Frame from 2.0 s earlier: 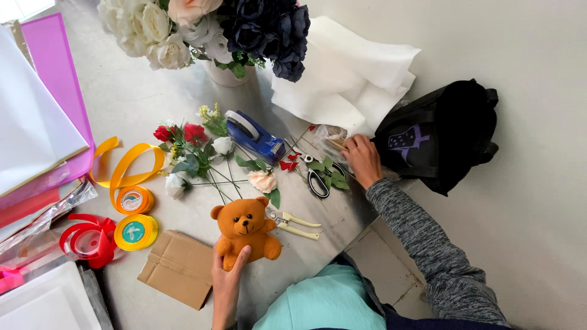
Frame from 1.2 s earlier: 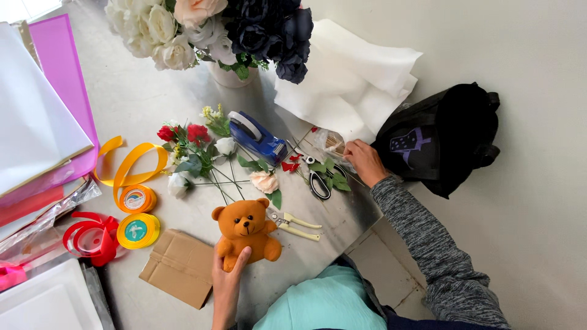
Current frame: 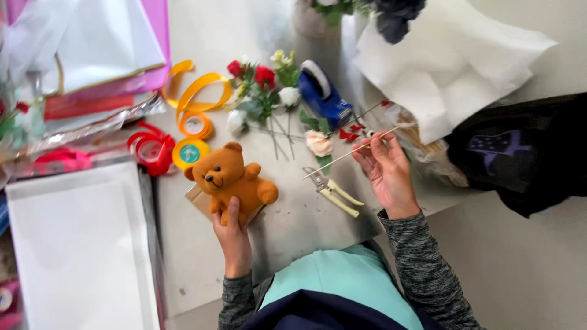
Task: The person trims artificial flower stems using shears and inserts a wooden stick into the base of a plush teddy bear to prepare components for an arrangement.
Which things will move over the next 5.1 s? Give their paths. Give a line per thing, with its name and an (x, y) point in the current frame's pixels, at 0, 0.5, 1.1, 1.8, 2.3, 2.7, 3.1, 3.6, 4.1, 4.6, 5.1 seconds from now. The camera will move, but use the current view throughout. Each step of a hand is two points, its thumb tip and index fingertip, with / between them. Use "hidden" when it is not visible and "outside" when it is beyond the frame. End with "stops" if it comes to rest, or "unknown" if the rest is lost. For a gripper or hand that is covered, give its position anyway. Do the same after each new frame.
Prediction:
brown plush teddy bear: (231, 184) (174, 223) (202, 196) (213, 190) (212, 187) (217, 185) (216, 185) (216, 186) (216, 187) (211, 191) (201, 203)
thin wooden stick: (350, 153) (315, 179) (283, 203) stops
thin wooden stick: hidden hidden hidden hidden hidden hidden hidden hidden hidden (427, 133) (465, 105)
clear plastic bag of wooden skewers: (424, 148) (424, 148) (424, 137) (413, 147) (414, 145) (415, 148) (416, 149) (411, 150) (405, 136) (409, 157) (409, 157)
left hand: (232, 199)/(223, 189) (180, 236)/(174, 231) (205, 213)/(199, 208) (215, 205)/(208, 199) (216, 205)/(204, 200) (221, 200)/(210, 196) (219, 201)/(207, 199) (220, 202)/(209, 199) (219, 203)/(209, 200) (214, 207)/(203, 203) (206, 221)/(197, 216)
right hand: (375, 142)/(377, 139) (293, 181)/(291, 172) (444, 165)/(442, 148) (412, 161)/(414, 160) (413, 157)/(417, 158) (426, 154)/(421, 153) (423, 154)/(424, 150) (421, 155)/(421, 141) (407, 147)/(401, 136) (450, 104)/(446, 101) (516, 80)/(526, 68)

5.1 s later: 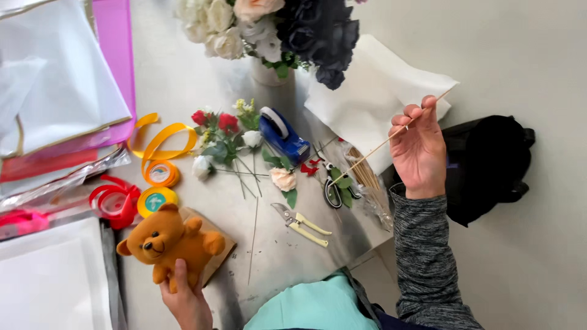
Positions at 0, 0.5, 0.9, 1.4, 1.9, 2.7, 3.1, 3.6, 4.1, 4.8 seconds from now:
brown plush teddy bear: (172, 244) (197, 272) (199, 264) (182, 256) (168, 254) (184, 246) (175, 242) stops
thin wooden stick: (393, 135) (262, 194) (256, 204) (249, 216) (252, 237) (237, 257) (231, 247) (237, 249) (244, 246) (264, 234)
left hand: (177, 261)/(169, 258) (180, 272)/(207, 259) (208, 275)/(235, 257) (191, 259)/(172, 248) (194, 265)/(153, 256) (187, 250)/(164, 242) (171, 264)/(155, 259) (205, 250)/(203, 253) (204, 249)/(206, 249) (153, 302)/(158, 307)
right hand: (424, 114)/(428, 105) (263, 198)/(252, 195) (211, 240)/(205, 221) (245, 215)/(229, 209) (211, 248)/(201, 243) (211, 260)/(203, 259) (216, 252)/(213, 247) (216, 257)/(212, 250) (221, 256)/(221, 246) (259, 214)/(255, 203)

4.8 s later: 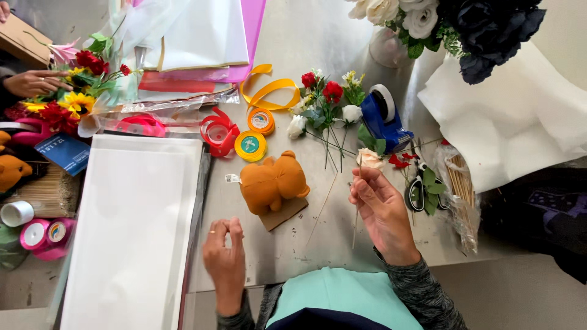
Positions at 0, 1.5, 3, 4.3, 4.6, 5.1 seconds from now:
brown plush teddy bear: (273, 182) (272, 184) (282, 193) (288, 174) (293, 180) (297, 183)
thin wooden stick: (357, 204) (341, 209) (383, 200) (336, 202) (332, 203) (339, 207)
left hand: (239, 227)/(240, 233) (250, 186)/(217, 178) (294, 216)/(230, 183) (309, 196)/(301, 176) (316, 198)/(309, 184) (325, 203)/(323, 199)
right hand: (360, 183)/(356, 172) (322, 204)/(316, 197) (331, 199)/(320, 195) (330, 206)/(332, 198) stops

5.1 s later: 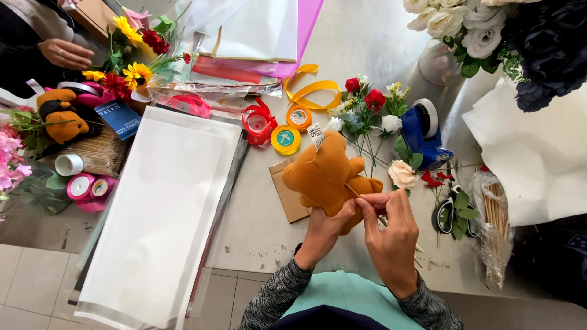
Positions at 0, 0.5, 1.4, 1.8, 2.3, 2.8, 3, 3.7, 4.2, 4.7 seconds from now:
brown plush teddy bear: (329, 180) (329, 177) (333, 178) (350, 179) (350, 178) (352, 180) (360, 183) (364, 184) (359, 179) (343, 185)
thin wooden stick: (371, 207) (375, 213) (379, 213) (382, 214) (383, 214) hidden hidden hidden hidden (377, 217)
left hand: (356, 203)/(354, 199) (339, 195)/(336, 179) (341, 204)/(335, 183) (343, 177)/(331, 166) (359, 190)/(331, 157) (370, 202)/(345, 170) (376, 206)/(356, 175) (380, 205)/(361, 177) (375, 205)/(348, 168) (336, 184)/(327, 180)
right hand: (361, 202)/(363, 198) (356, 200)/(359, 195) (360, 197)/(363, 194) (364, 197)/(367, 194) (368, 202)/(370, 197) (374, 204)/(377, 202) (379, 204)/(382, 199) (380, 203)/(381, 196) (379, 203)/(380, 198) (366, 208)/(363, 204)

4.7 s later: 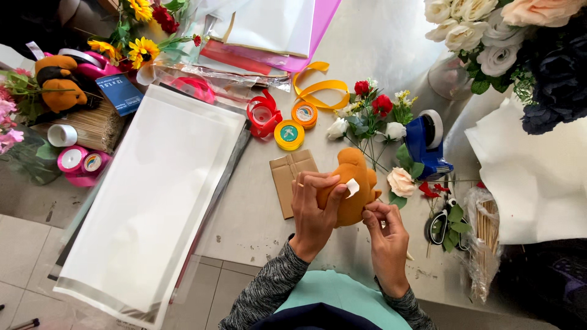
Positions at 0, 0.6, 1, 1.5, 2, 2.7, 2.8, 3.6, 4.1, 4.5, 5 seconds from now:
brown plush teddy bear: (349, 187) (347, 186) (352, 186) (356, 190) (360, 193) (364, 194) (360, 193) (326, 170) (326, 168) (339, 176) (331, 175)
thin wooden stick: (378, 223) hidden hidden hidden hidden (391, 225) (386, 223) (360, 202) (363, 203) (372, 202) (366, 198)
left hand: (342, 186)/(334, 180) (343, 198)/(331, 198) (355, 203)/(341, 189) (351, 207)/(344, 197) (356, 212)/(347, 203) (353, 203)/(346, 200) (346, 194)/(338, 197) (343, 202)/(336, 177) (343, 186)/(337, 173) (365, 206)/(365, 195) (350, 200)/(345, 185)
right hand: (368, 213)/(365, 208) (363, 215)/(364, 207) (370, 213)/(372, 208) (372, 216)/(375, 209) (377, 215)/(377, 210) (376, 215)/(380, 213) (375, 213)/(382, 210) (367, 214)/(366, 213) (367, 217)/(367, 215) (376, 211)/(376, 210) (372, 212)/(370, 201)

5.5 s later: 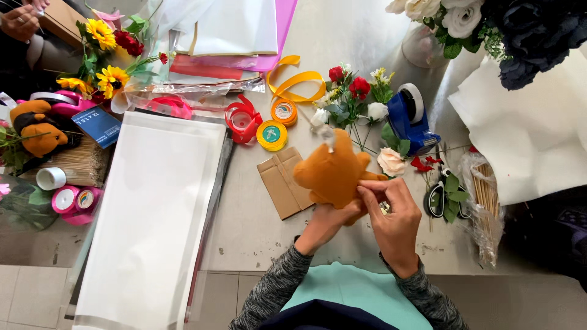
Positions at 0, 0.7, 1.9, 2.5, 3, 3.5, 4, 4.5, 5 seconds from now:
brown plush teddy bear: (336, 174) (320, 170) (319, 170) (320, 171) (326, 177) (330, 175) (337, 191) (336, 205) (318, 214)
thin wooden stick: (345, 187) (344, 186) (345, 185) (348, 185) (342, 194) (342, 190) (343, 204) (344, 218) (335, 221)
left hand: (360, 200)/(354, 192) (322, 166)/(313, 158) (337, 176)/(320, 164) (341, 176)/(324, 163) (328, 176)/(315, 166) (322, 176)/(318, 167) (300, 186)/(298, 157) (315, 178)/(317, 181) (283, 236)/(283, 206)
right hand: (360, 189)/(361, 182) (343, 191)/(346, 185) (343, 186)/(352, 185) (346, 186)/(349, 187) (349, 197)/(366, 185) (344, 193)/(355, 171) (353, 209)/(359, 189) (345, 223)/(354, 198) (334, 227)/(335, 212)

